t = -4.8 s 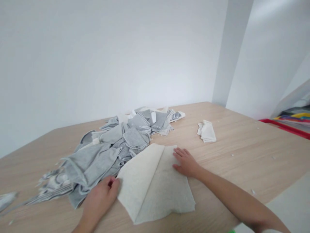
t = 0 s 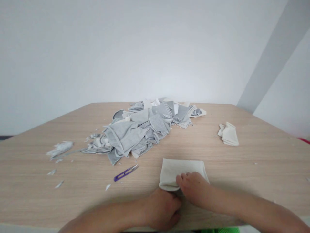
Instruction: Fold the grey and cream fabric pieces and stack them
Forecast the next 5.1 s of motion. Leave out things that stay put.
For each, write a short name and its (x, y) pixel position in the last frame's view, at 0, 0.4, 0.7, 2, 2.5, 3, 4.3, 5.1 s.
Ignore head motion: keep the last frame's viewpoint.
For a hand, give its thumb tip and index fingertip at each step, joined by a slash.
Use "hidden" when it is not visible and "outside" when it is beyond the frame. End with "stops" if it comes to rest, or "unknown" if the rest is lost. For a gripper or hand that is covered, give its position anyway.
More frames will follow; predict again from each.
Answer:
cream fabric piece: (183, 172) (182, 173) (187, 181) (186, 181) (190, 173) (205, 140) (222, 137) (222, 137)
right hand: (183, 186)/(180, 183) (183, 200)/(186, 186) (192, 168)/(193, 169) (189, 148)/(189, 147) (194, 157)/(195, 158) (217, 140)/(218, 140) (192, 142)/(193, 136) (189, 144)/(190, 146)

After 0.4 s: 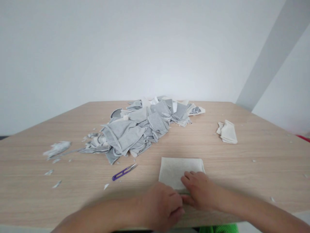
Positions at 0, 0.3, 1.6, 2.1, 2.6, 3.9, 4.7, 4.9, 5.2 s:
cream fabric piece: (180, 172) (185, 180) (184, 180) (188, 172) (204, 138) (220, 135) stops
left hand: (180, 210)/(175, 210) (174, 170)/(174, 171) (174, 179)/(177, 172) (168, 163)/(168, 158) (168, 165)/(168, 156) (166, 165)/(168, 157) (168, 166)/(168, 167) (168, 167)/(168, 168) unknown
right hand: (181, 198)/(184, 185) (191, 166)/(191, 167) (188, 146)/(188, 145) (192, 155)/(194, 156) (215, 138)/(216, 138) (191, 140)/(191, 134) (188, 142)/(189, 144) (186, 145)/(185, 145) (181, 144)/(180, 142)

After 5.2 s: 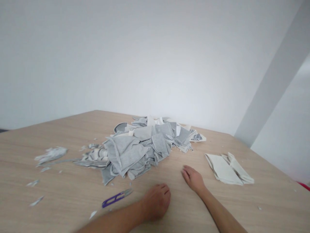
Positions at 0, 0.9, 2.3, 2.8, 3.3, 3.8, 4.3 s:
grey fabric piece: (161, 144) (168, 144) (171, 181) (182, 187) (177, 205) stops
right hand: (184, 173)/(182, 170) (180, 136)/(178, 137) (203, 159)/(204, 164) (207, 158)/(208, 162) (199, 175)/(198, 176) (181, 177)/(182, 177) (194, 162)/(194, 164)

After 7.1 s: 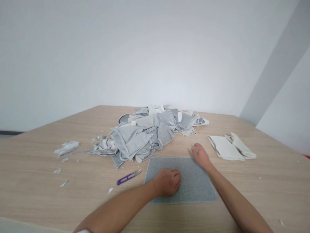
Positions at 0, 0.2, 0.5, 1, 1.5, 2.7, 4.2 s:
grey fabric piece: (180, 179) (180, 179) (180, 179) (180, 179) (180, 179) (179, 180) (186, 169)
right hand: (191, 150)/(191, 145) (184, 165)/(183, 155) (188, 163)/(188, 152) (199, 157)/(199, 150) (197, 159)/(198, 157) (193, 161)/(194, 155) (185, 169)/(185, 155)

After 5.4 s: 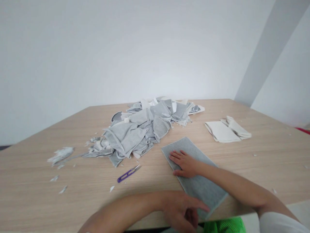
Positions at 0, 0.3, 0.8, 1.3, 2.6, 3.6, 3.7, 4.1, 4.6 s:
grey fabric piece: (195, 175) (195, 174) (190, 160) (190, 162) (188, 166) stops
right hand: (174, 176)/(169, 157) (180, 178)/(171, 159) (174, 154)/(172, 143) (186, 146)/(185, 140) (190, 142)/(189, 139) (198, 156)/(205, 159) (199, 156)/(205, 159) (198, 142)/(201, 149) (199, 141)/(198, 142)

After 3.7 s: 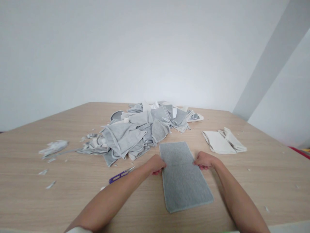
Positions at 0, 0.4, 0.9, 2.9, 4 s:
grey fabric piece: (182, 173) (182, 174) (181, 174) (182, 174) (168, 158)
right hand: (194, 165)/(200, 168) (195, 150)/(197, 157) (196, 149)/(195, 150) (194, 159)/(201, 165) (184, 150)/(182, 155)

